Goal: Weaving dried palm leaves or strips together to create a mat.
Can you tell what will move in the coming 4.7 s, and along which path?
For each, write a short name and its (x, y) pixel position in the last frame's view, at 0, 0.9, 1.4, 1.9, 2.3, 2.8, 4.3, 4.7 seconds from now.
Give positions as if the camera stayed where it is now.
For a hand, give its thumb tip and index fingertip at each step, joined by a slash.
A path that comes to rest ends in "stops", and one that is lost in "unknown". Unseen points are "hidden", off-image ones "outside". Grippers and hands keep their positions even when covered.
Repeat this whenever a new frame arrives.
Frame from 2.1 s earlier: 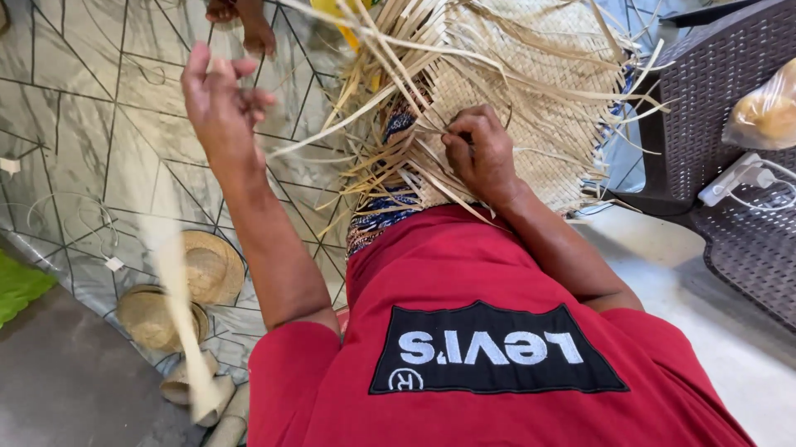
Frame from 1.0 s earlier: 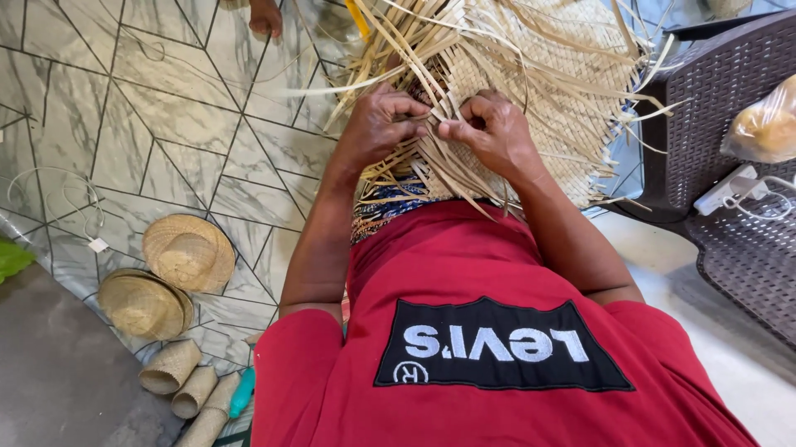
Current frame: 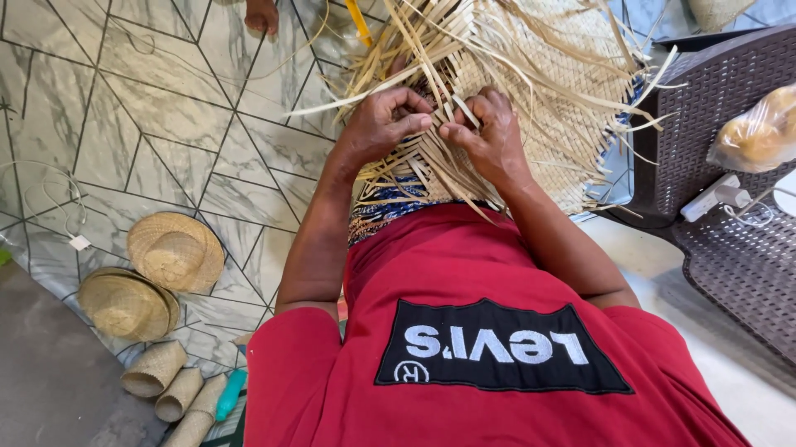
partly woven palm-leaf mat: (504, 89) (523, 92) (511, 90) (533, 69) (528, 92) (514, 94) stops
left hand: (427, 120)/(426, 117) (463, 129)/(462, 116) (442, 102)/(451, 111) (405, 113)/(397, 131) (392, 100)/(401, 71) (100, 95)/(90, 68) (452, 99)/(444, 103) (439, 98)/(439, 113)
right hand: (440, 129)/(462, 130) (467, 186)/(479, 171) (604, 47)/(628, 30) (695, 59)/(720, 13) (661, 109)/(704, 91) (616, 108)/(653, 87) (477, 108)/(479, 97) (442, 119)/(458, 111)

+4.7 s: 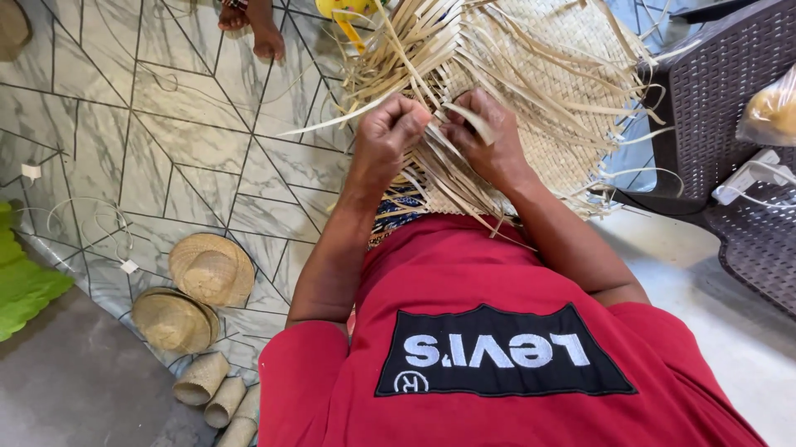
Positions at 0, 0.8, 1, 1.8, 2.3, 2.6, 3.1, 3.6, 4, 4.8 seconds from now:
left hand: (424, 112)/(426, 126) (410, 101)/(407, 102) (408, 98)/(405, 100) (421, 131)/(418, 117) (447, 119)/(444, 95) (405, 121)/(405, 99) (301, 182)/(309, 207) (354, 136)/(356, 127) (417, 109)/(411, 111) (413, 113)/(411, 117)
right hand: (435, 129)/(451, 118) (456, 100)/(451, 93) (443, 90)/(440, 91) (446, 100)/(444, 99) (450, 117)/(447, 113) (445, 110)/(441, 81) (439, 123)/(431, 104) (438, 115)/(422, 111) (442, 114)/(434, 94) (439, 108)/(434, 102)

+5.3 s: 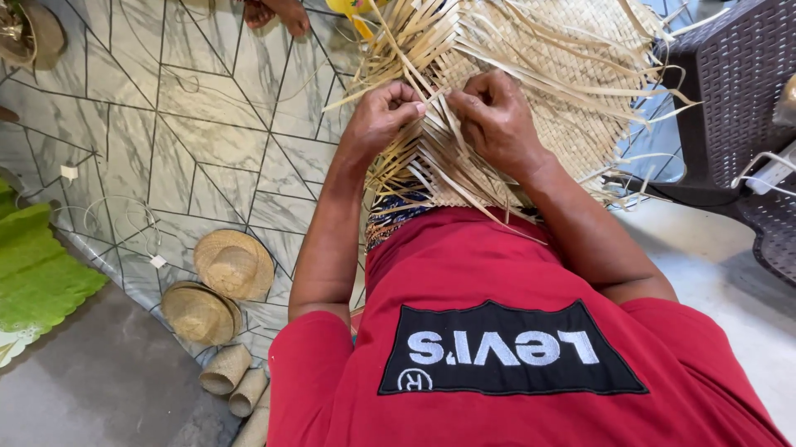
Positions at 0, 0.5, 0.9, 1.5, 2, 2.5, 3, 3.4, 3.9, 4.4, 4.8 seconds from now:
right hand: (463, 98)/(448, 98) (433, 86)/(435, 88) (428, 86)/(433, 84) (443, 108)/(459, 111) (433, 125)/(459, 121) (442, 123)/(460, 125) (438, 131)/(453, 136) (437, 117)/(429, 100) (438, 92)/(436, 93) (416, 102)/(430, 101) (429, 123)/(436, 125)

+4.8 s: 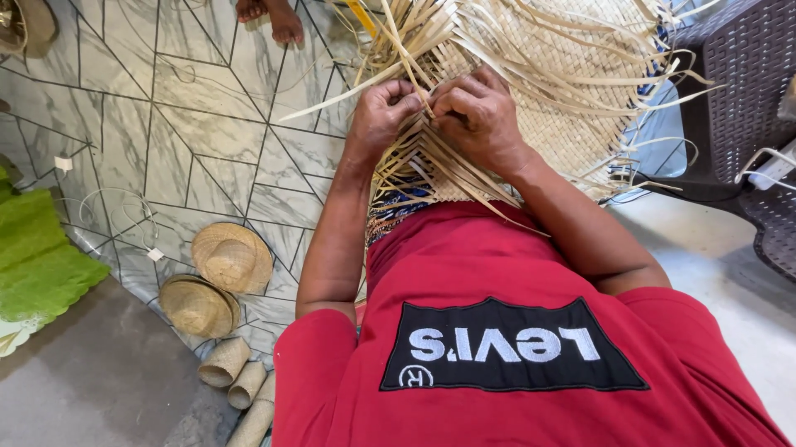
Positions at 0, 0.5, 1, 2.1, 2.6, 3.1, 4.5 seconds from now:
left hand: (420, 101)/(425, 101) (423, 95)/(422, 99) (428, 101)/(433, 103) (428, 97)/(428, 99) (430, 97)/(433, 95) (428, 90)/(433, 90) (444, 94)/(437, 98)
right hand: (432, 118)/(440, 120) (441, 169)/(457, 165) (452, 104)/(457, 111) (434, 61)/(441, 57) (426, 68)/(434, 67) (431, 87)/(444, 82) (428, 43)/(433, 62)

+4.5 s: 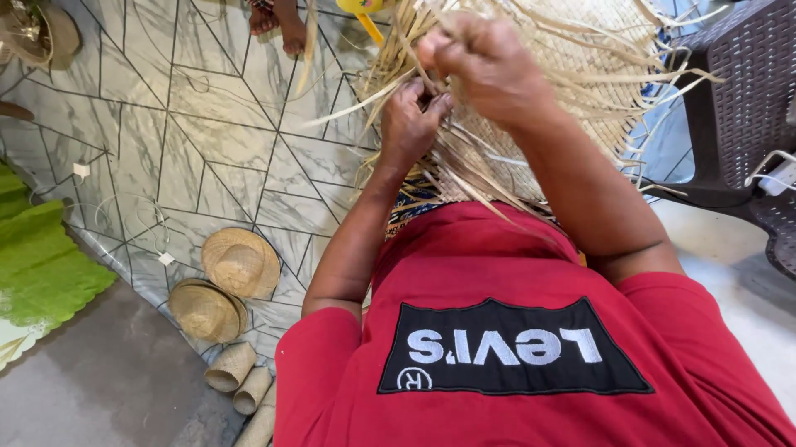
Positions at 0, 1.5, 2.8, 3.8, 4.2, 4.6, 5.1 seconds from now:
left hand: (448, 98)/(441, 102) (444, 96)/(437, 87) (441, 97)/(441, 91) (446, 95)/(437, 98) (447, 93)/(434, 91) (440, 86)/(440, 85) (447, 92)/(441, 92)
right hand: (429, 49)/(435, 67) (430, 70)/(438, 63) (438, 67)/(441, 55) (432, 51)/(437, 49) (431, 59)/(435, 51) (444, 71)/(462, 68) (489, 138)/(479, 114)

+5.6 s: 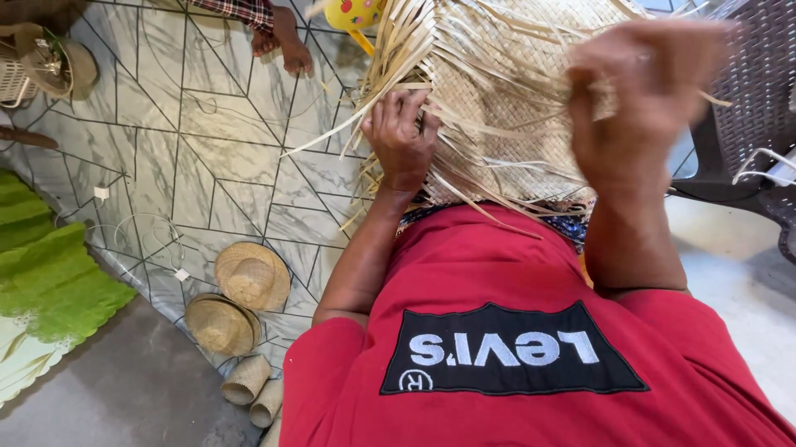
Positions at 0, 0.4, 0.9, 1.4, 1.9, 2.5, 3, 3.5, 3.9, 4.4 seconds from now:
left hand: (428, 109)/(426, 92) (423, 112)/(424, 92) (411, 94)/(412, 88) (317, 105)/(334, 91) (202, 181)/(217, 177) (418, 109)/(417, 110) (409, 115)/(411, 106) (410, 114)/(413, 106) (412, 112)/(413, 105) (410, 107)/(411, 109)
right hand: (561, 63)/(590, 52) (435, 93)/(426, 79) (426, 98)/(432, 93) (421, 109)/(434, 97) (436, 97)/(419, 97) (443, 99)/(436, 64) (456, 110)/(442, 99) (442, 101)/(433, 100) (425, 96)/(417, 101) (406, 83)/(412, 86)

